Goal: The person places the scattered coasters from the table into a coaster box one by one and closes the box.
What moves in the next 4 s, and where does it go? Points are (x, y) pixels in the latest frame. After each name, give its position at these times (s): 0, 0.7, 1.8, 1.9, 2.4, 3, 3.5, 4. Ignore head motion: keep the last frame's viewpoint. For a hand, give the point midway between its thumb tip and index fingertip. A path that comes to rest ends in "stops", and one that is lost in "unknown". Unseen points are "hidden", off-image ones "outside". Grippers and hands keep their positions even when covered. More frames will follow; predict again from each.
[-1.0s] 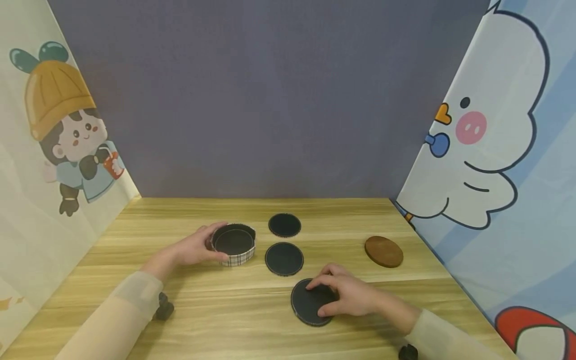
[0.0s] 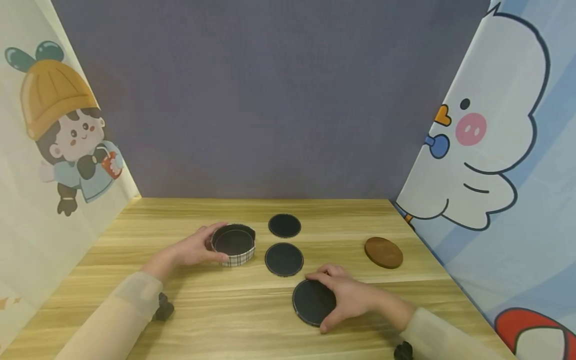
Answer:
black round coaster: (315, 302) (317, 303) (312, 276) (309, 274) (292, 263) (269, 245) (247, 237) (235, 239)
right hand: (315, 304) (315, 307) (310, 279) (307, 277) (289, 265) (266, 245) (246, 237) (233, 239)

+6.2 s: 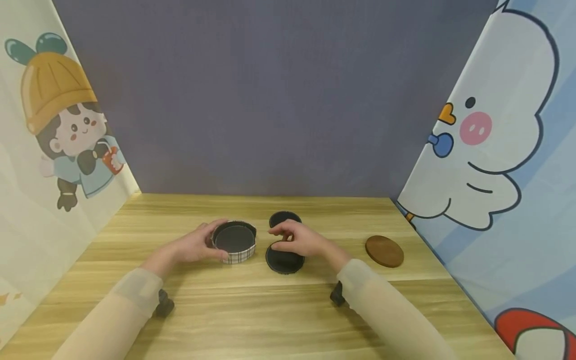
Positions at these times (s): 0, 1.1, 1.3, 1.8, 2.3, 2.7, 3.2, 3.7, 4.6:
black round coaster: (284, 257) (285, 257) (285, 258) (286, 258) (303, 259) (323, 264) (323, 272) (318, 275) (315, 274)
right hand: (273, 241) (294, 256) (286, 259) (282, 262) (299, 262) (321, 265) (328, 273) (328, 277) (316, 276)

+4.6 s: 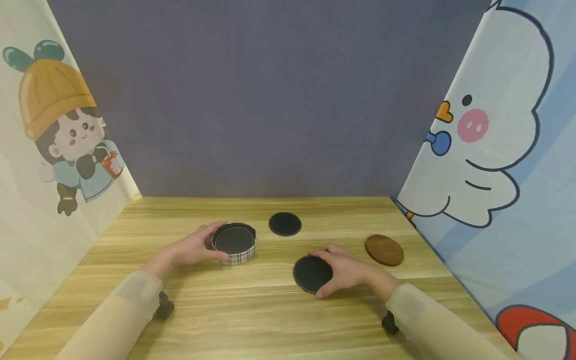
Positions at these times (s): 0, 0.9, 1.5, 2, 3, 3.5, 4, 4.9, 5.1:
black round coaster: (313, 274) (316, 274) (311, 260) (293, 253) (248, 235) (236, 236) stops
right hand: (315, 276) (317, 277) (311, 262) (293, 253) (249, 232) (235, 236) (231, 239) (233, 240) (238, 239)

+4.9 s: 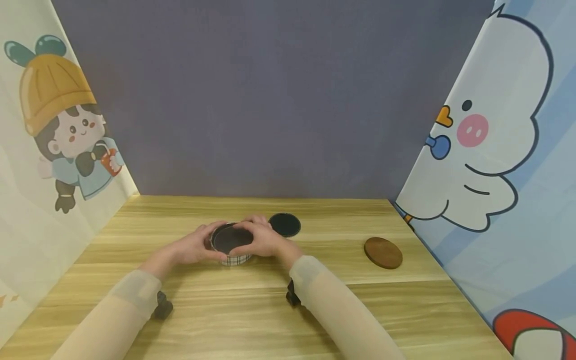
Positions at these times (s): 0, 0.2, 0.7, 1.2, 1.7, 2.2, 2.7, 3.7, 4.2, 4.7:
black round coaster: (284, 225) (284, 225) (284, 225) (284, 225) (284, 225) (284, 225) (284, 225) (287, 229) (292, 245) (298, 259)
right hand: (232, 240) (238, 239) (268, 243) (297, 249) (315, 246) (311, 236) (294, 227) (282, 235) (290, 251) (295, 267)

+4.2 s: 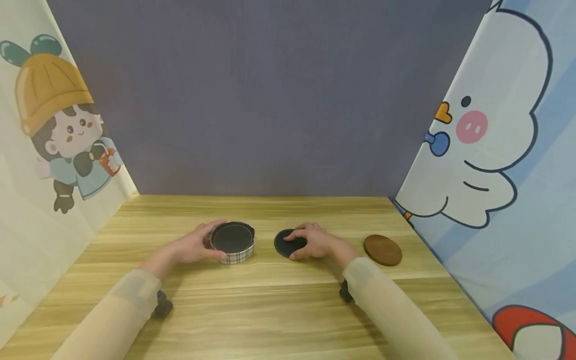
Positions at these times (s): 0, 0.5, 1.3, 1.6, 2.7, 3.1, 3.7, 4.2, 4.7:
black round coaster: (291, 243) (297, 258) (297, 267) (298, 268) (297, 267) (294, 257) (284, 247) (270, 239) (251, 235)
right hand: (290, 250) (295, 265) (300, 275) (302, 272) (296, 268) (293, 258) (284, 248) (268, 239) (250, 235)

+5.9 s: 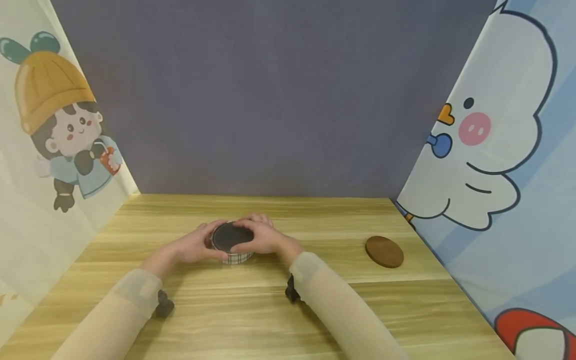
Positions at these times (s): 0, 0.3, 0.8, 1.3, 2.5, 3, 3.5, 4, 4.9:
brown wooden round lid: (384, 251) (384, 251) (384, 251) (384, 251) (384, 251) (384, 251) (387, 251) (386, 251) (361, 248)
right hand: (232, 237) (233, 238) (234, 237) (265, 235) (369, 250) (398, 248) (391, 250) (387, 252) (361, 249)

